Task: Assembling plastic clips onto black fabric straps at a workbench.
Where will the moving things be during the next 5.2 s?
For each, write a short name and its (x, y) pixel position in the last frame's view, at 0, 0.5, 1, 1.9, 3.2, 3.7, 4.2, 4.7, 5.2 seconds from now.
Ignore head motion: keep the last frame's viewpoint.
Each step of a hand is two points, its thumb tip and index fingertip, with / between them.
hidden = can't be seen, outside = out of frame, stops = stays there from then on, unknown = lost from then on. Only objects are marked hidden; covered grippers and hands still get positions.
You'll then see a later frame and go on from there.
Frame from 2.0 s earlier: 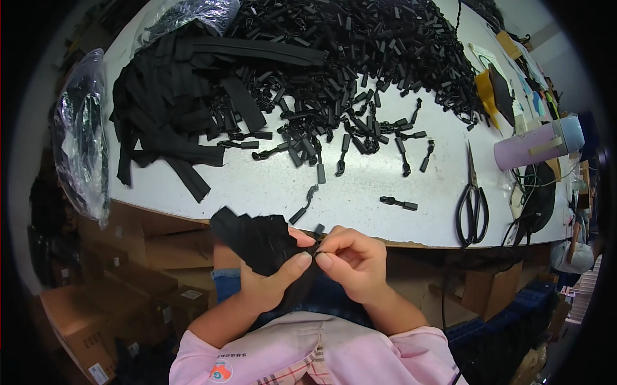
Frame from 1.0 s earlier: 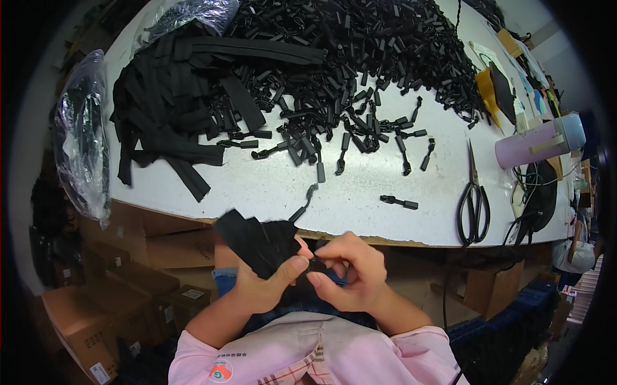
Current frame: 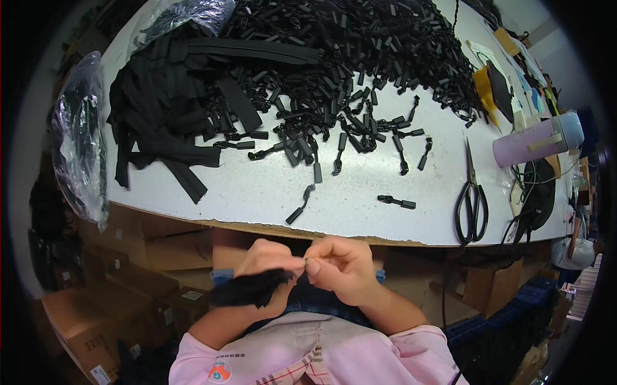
bundle of black fabric straps: (253, 287) (257, 241) (264, 250) (257, 248) (258, 260) (278, 243) (263, 286) (277, 242) (277, 254)
black plastic clip: (302, 205) (301, 201) (304, 227) hidden hidden hidden hidden hidden hidden
black plastic clip: (396, 202) (396, 202) (396, 202) (396, 202) (396, 202) (396, 202) (396, 202) (402, 183) (320, 234)
left hand: (300, 269)/(298, 260) (291, 247)/(291, 237) (305, 256)/(300, 243) (300, 267)/(297, 249) (300, 266)/(298, 260) (311, 267)/(308, 246) (307, 273)/(307, 265) (311, 255)/(310, 242) (320, 262)/(316, 248)
right hand: (309, 265)/(308, 266) (326, 204)/(325, 193) (322, 252)/(314, 243) (315, 264)/(316, 263) (311, 273)/(314, 262) (303, 266)/(298, 252) (318, 268)/(315, 267) (384, 204)/(391, 201) (338, 261)/(338, 255)

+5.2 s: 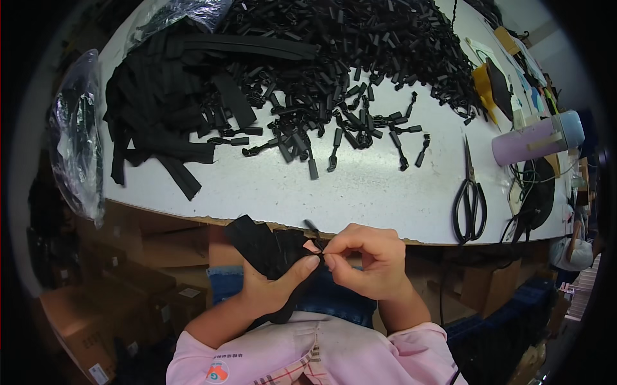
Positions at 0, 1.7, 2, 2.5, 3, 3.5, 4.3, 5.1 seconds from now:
bundle of black fabric straps: (270, 250) (260, 245) (261, 241) (261, 241) (258, 250) (253, 248) (249, 241) (236, 233)
left hand: (313, 258)/(310, 245) (303, 257)/(306, 242) (302, 257)/(303, 241) (302, 257)/(301, 241) (300, 255)/(302, 238) (296, 255)/(293, 249) (294, 273)/(287, 246) (260, 240)/(268, 232)
right hand: (332, 258)/(332, 252) (317, 255)/(319, 253) (316, 255)/(317, 253) (316, 254)/(317, 252) (315, 253)/(315, 253) (311, 258)/(316, 247) (301, 266)/(302, 262) (339, 153)/(315, 119)

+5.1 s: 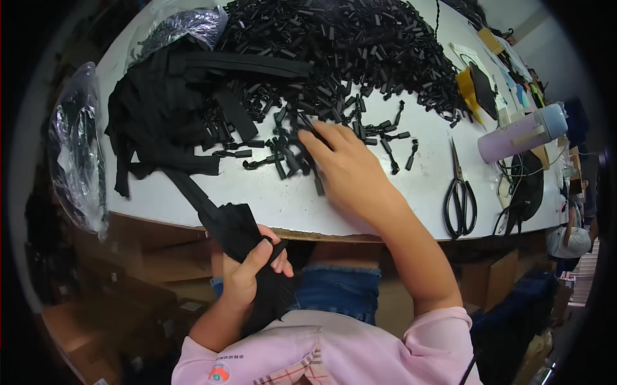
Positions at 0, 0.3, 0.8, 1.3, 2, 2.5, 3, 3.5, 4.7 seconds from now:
bundle of black fabric straps: (243, 239) (247, 240) (274, 243) (277, 254) (263, 252) (267, 253) (265, 255) (270, 234) (268, 273)
black plastic clip: hidden (363, 194) (362, 199) (322, 239) (315, 243) hidden hidden hidden hidden
cluster of black plastic clips: (301, 142) (331, 170) stops
left hand: (266, 243)/(273, 237) (280, 249)/(281, 241) (313, 251)/(308, 240) (321, 261)/(319, 250) (307, 260)/(304, 245) (312, 262)/(311, 246) (307, 265)/(307, 249) (301, 248)/(300, 244) (315, 268)/(313, 258)
right hand: (333, 161)/(310, 131) (378, 202)/(375, 181) (370, 228)/(370, 215) (333, 260)/(336, 248) (320, 260)/(322, 253) (320, 261)/(322, 256) (317, 265)/(318, 260) (305, 277)/(313, 265) (324, 264)/(321, 263)

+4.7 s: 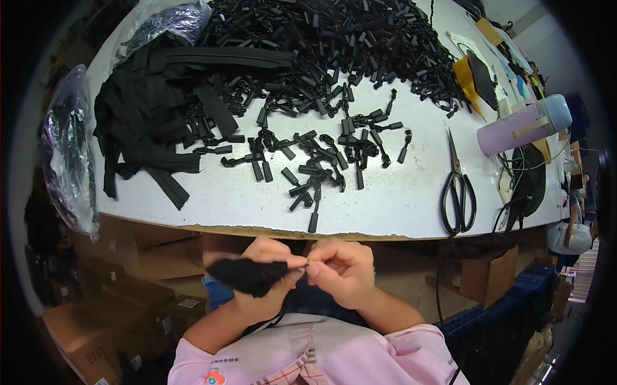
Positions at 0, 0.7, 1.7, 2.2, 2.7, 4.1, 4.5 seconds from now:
bundle of black fabric straps: (251, 275) (256, 245) (252, 242) (254, 241) (259, 242) (253, 249) (248, 253)
black plastic clip: (339, 177) (347, 193) hidden hidden hidden (290, 227) (299, 238)
black plastic clip: (315, 212) (315, 212) (316, 197) (335, 187) (328, 204) stops
left hand: (300, 270)/(298, 259) (296, 253)/(291, 239) (290, 248)/(285, 236) (293, 249)/(289, 236) (299, 253)/(293, 240) (296, 258)/(293, 245) (294, 262)/(289, 242)
right hand: (310, 265)/(307, 265) (344, 221)/(347, 210) (327, 205)/(330, 201) (337, 214)/(337, 210) (337, 225)/(338, 219) (311, 253)/(305, 245) (308, 261)/(308, 253)

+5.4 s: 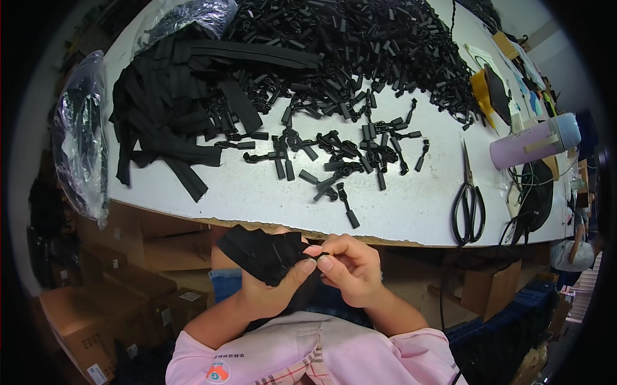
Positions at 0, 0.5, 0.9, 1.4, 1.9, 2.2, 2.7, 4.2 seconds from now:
bundle of black fabric straps: (268, 256) (268, 227) (292, 241) (288, 243) (303, 251) (301, 252) (286, 237) (272, 235)
left hand: (314, 264)/(310, 248) (298, 242)/(301, 238) (316, 270)/(318, 251) (310, 267)/(312, 259) (332, 297)/(335, 262) (328, 286)/(332, 269) (315, 265)/(318, 256) (315, 270)/(305, 251)
right hand: (320, 263)/(320, 259) (310, 271)/(313, 256) (311, 269)/(312, 261) (321, 272)/(320, 260) (311, 269)/(321, 242) (312, 259)/(323, 248) (333, 249)/(334, 251) (322, 262)/(325, 255)

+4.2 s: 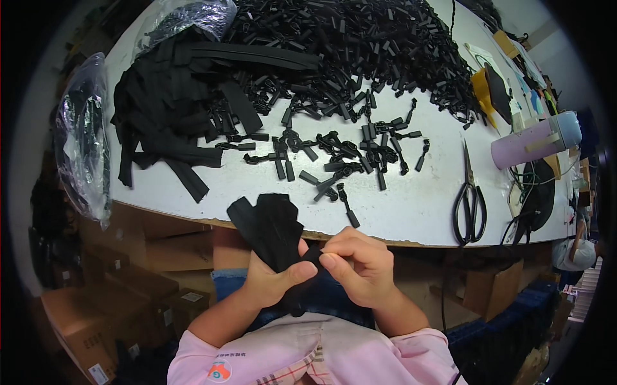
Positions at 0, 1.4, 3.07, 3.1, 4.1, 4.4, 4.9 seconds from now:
bundle of black fabric straps: (272, 235) (265, 233) (261, 237) (263, 239) (267, 242) (267, 229) (288, 241)
black plastic clip: hidden (345, 203) (316, 255) (316, 257) hidden hidden hidden
left hand: (314, 269)/(305, 250) (308, 248)/(303, 235) (308, 260)/(305, 242) (309, 261)/(305, 245) (306, 258)/(307, 251) (299, 252)/(299, 240) (317, 277)/(314, 247)
right hand: (322, 261)/(324, 255) (358, 218)/(359, 205) (324, 260)/(324, 254) (325, 261)/(325, 256) (316, 267)/(319, 255) (305, 276)/(311, 261) (314, 270)/(316, 264)

